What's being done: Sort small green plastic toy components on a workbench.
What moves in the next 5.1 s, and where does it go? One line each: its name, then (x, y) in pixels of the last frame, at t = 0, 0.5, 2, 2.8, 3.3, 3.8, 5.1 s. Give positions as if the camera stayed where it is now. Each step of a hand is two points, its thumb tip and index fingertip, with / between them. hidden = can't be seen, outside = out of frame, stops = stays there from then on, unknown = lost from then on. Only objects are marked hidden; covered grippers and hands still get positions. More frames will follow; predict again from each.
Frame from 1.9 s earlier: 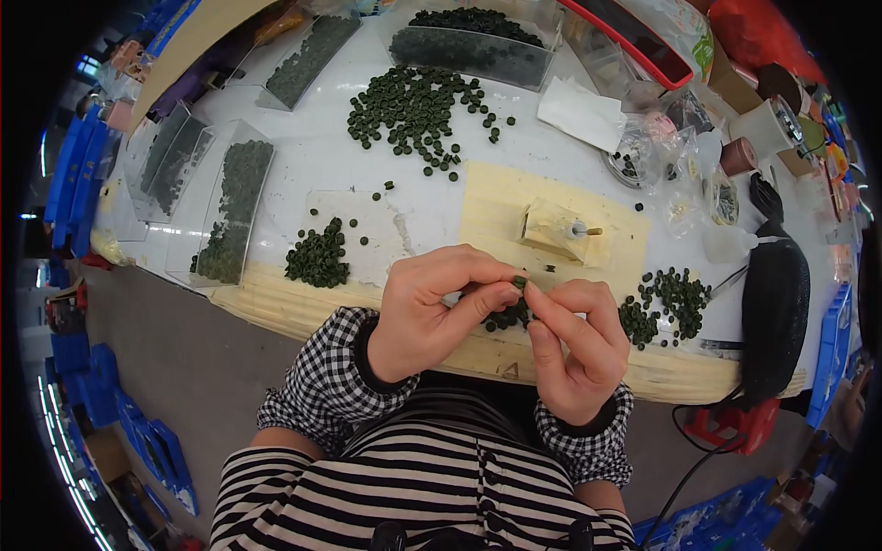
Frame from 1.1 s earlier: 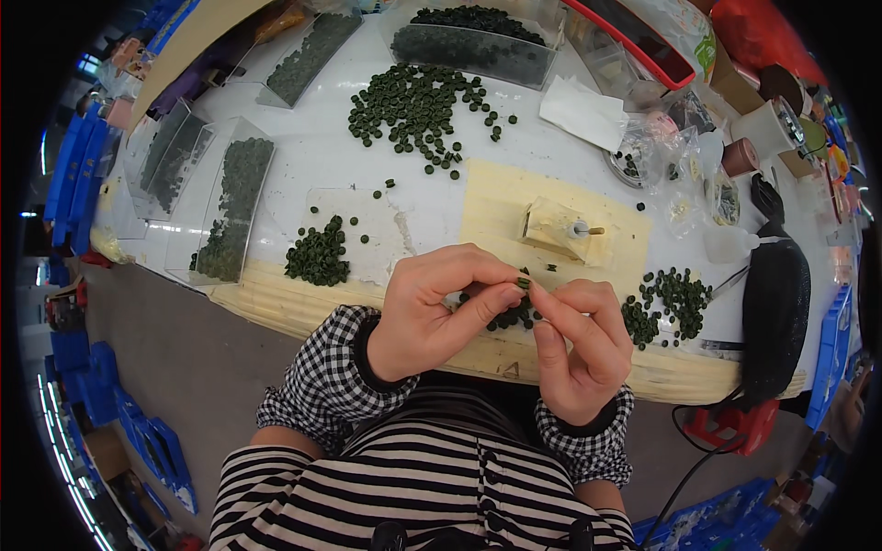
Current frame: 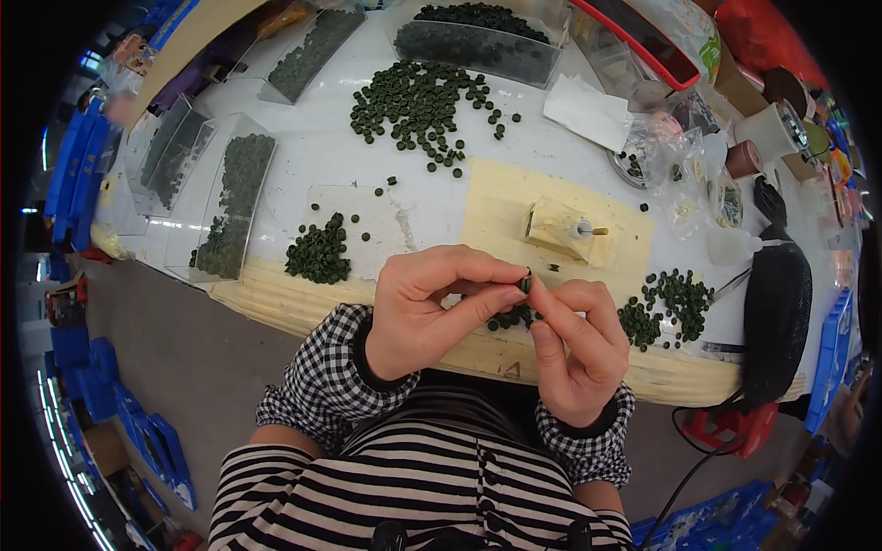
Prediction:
left hand: (504, 298)/(521, 271) (504, 301)/(519, 273) (509, 307)/(510, 285) (510, 310)/(510, 286) (509, 313)/(507, 288) (509, 309)/(513, 285) (458, 294)/(467, 279)

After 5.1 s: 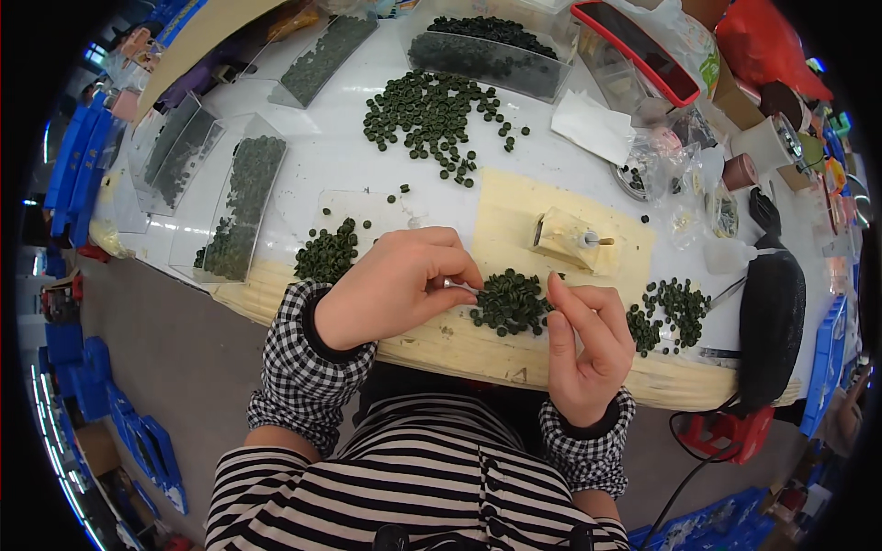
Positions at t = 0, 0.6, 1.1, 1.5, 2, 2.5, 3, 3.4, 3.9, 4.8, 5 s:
thin needle applicator with tan handle: (604, 241) (604, 241) (604, 241) (604, 241) (643, 257) (575, 289) (568, 284) (614, 264) (602, 245) stops
small green plastic toy wheel: hidden (481, 286) (487, 287) (524, 277) (520, 283) (528, 291) (526, 290) (525, 289) (526, 285) (532, 282) (533, 289)
left hand: (466, 300)/(476, 286) (467, 299)/(478, 280) (476, 299)/(489, 272) (509, 283)/(524, 257) (515, 302)/(525, 269) (518, 308)/(530, 280) unknown
right hand: (547, 311)/(552, 276) (547, 310)/(555, 274) (548, 304)/(554, 270) (621, 254)/(635, 222) (641, 267)/(655, 257) (582, 283)/(587, 278) (571, 279)/(580, 273) (619, 264)/(626, 262) (594, 284)/(607, 252) (532, 318)/(539, 282) (532, 318)/(539, 283)

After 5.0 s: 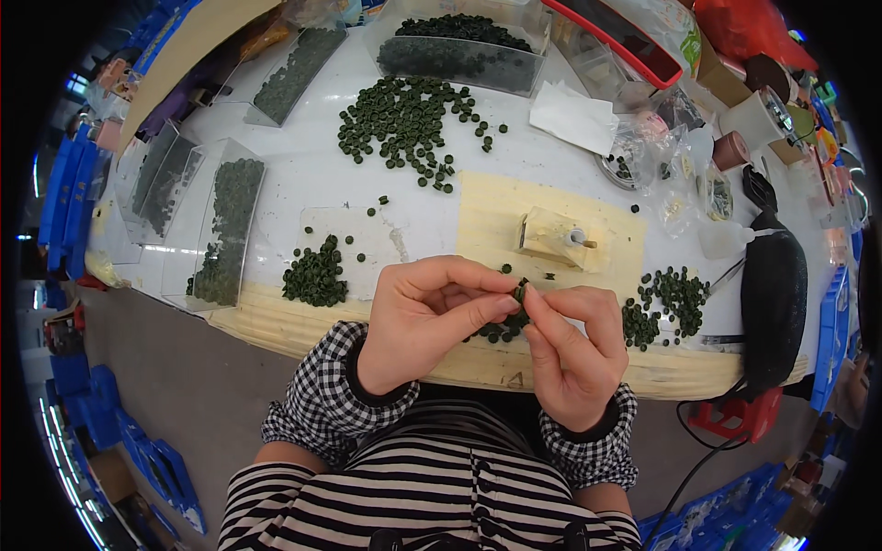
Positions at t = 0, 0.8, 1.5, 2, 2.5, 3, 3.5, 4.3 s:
left hand: (499, 308)/(508, 283) (496, 307)/(510, 286) (498, 310)/(512, 290) (498, 310)/(512, 290) (496, 310)/(512, 289) (497, 309)/(514, 296) (501, 312)/(515, 288) (400, 234)/(400, 188)

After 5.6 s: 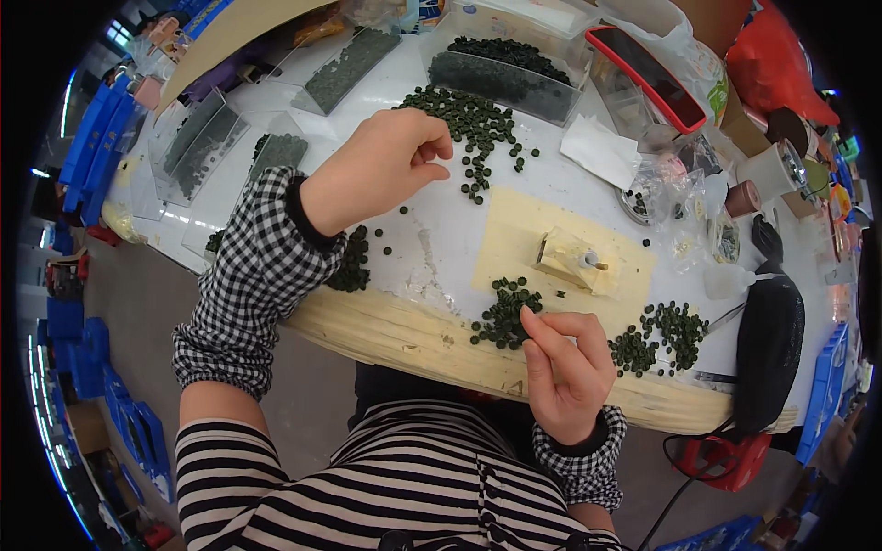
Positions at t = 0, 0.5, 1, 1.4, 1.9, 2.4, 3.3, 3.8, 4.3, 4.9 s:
small green plastic disc: hidden hidden hidden hidden (538, 320) (541, 338) (544, 337) (544, 339) (535, 332) (537, 339)
small green plastic disc: hidden hidden hidden hidden (565, 345) (552, 336) (547, 337) (546, 339) (537, 332) (541, 340)
left hand: (435, 174)/(435, 157) (404, 212)/(400, 195) (393, 228)/(386, 220) (389, 230)/(383, 222) (521, 318)/(546, 311) (524, 343)/(542, 320) (527, 342)/(546, 322) (520, 342)/(538, 330) (519, 341)/(531, 321) (518, 348)/(531, 330)
right hand: (523, 340)/(526, 310) (536, 339)/(540, 310) (636, 352)/(645, 345) (610, 345)/(617, 343) (561, 348)/(568, 339) (548, 339)/(560, 329) (537, 358)/(551, 333) (535, 363)/(546, 334) (531, 361)/(541, 330) (531, 366)/(542, 337)

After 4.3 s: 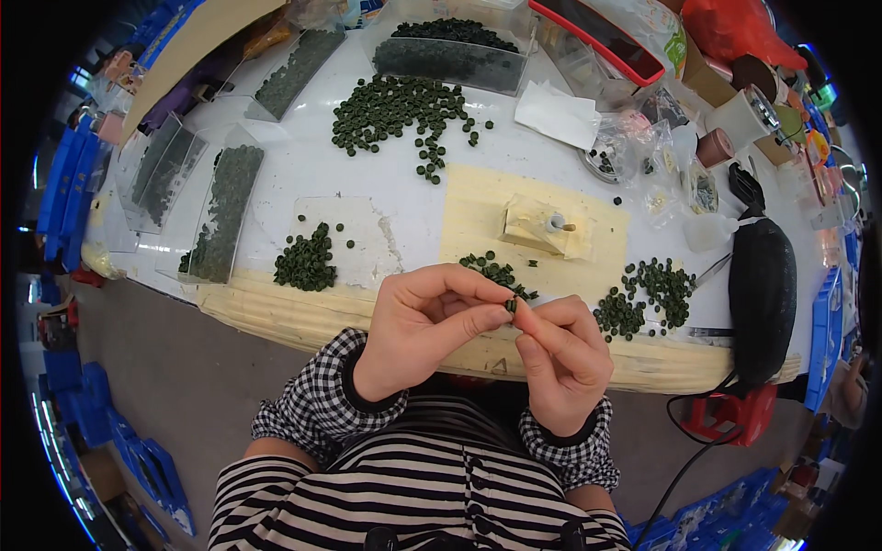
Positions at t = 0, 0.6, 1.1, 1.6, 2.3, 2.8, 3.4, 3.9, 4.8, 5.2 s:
small green plastic disc: hidden hidden hidden hidden hidden hidden hidden hidden (522, 317) (516, 287)
left hand: (494, 317)/(505, 295) (495, 325)/(506, 304) (493, 327)/(505, 311) (497, 327)/(509, 308) (495, 323)/(506, 310) (467, 288)/(482, 271) (362, 262)/(365, 235) (384, 283)/(390, 272) (503, 331)/(524, 301) (503, 295)/(518, 274)
right hand: (511, 337)/(515, 302) (512, 342)/(517, 310) (506, 347)/(510, 318) (512, 343)/(519, 314) (512, 340)/(517, 312) (535, 327)/(541, 298) (544, 328)/(548, 301) (617, 319)/(623, 306) (577, 323)/(584, 315) (545, 309)/(550, 293)

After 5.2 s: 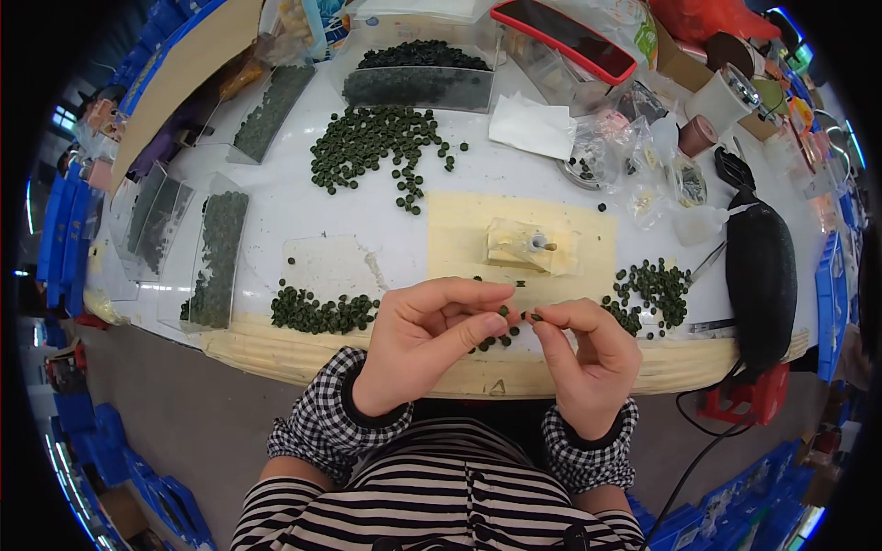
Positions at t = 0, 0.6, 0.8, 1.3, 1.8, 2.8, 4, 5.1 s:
small green plastic disc: (504, 311) (504, 318) (508, 317) (502, 317) (508, 332) (506, 321) hidden hidden
small green plastic disc: (536, 317) (513, 316) (513, 316) (506, 317) (511, 331) (509, 321) hidden hidden
left hand: (492, 321)/(505, 298) (490, 333)/(497, 310) (492, 332)/(498, 311) (488, 332)/(499, 309) (490, 342)/(504, 323) (488, 334)/(497, 312) (460, 333)/(472, 318) (369, 322)/(371, 313)
right hand: (536, 328)/(539, 313) (512, 328)/(516, 310) (512, 327)/(516, 310) (508, 336)/(506, 315) (507, 359)/(508, 330) (507, 346)/(509, 317) (593, 323)/(601, 312) (583, 325)/(587, 320)

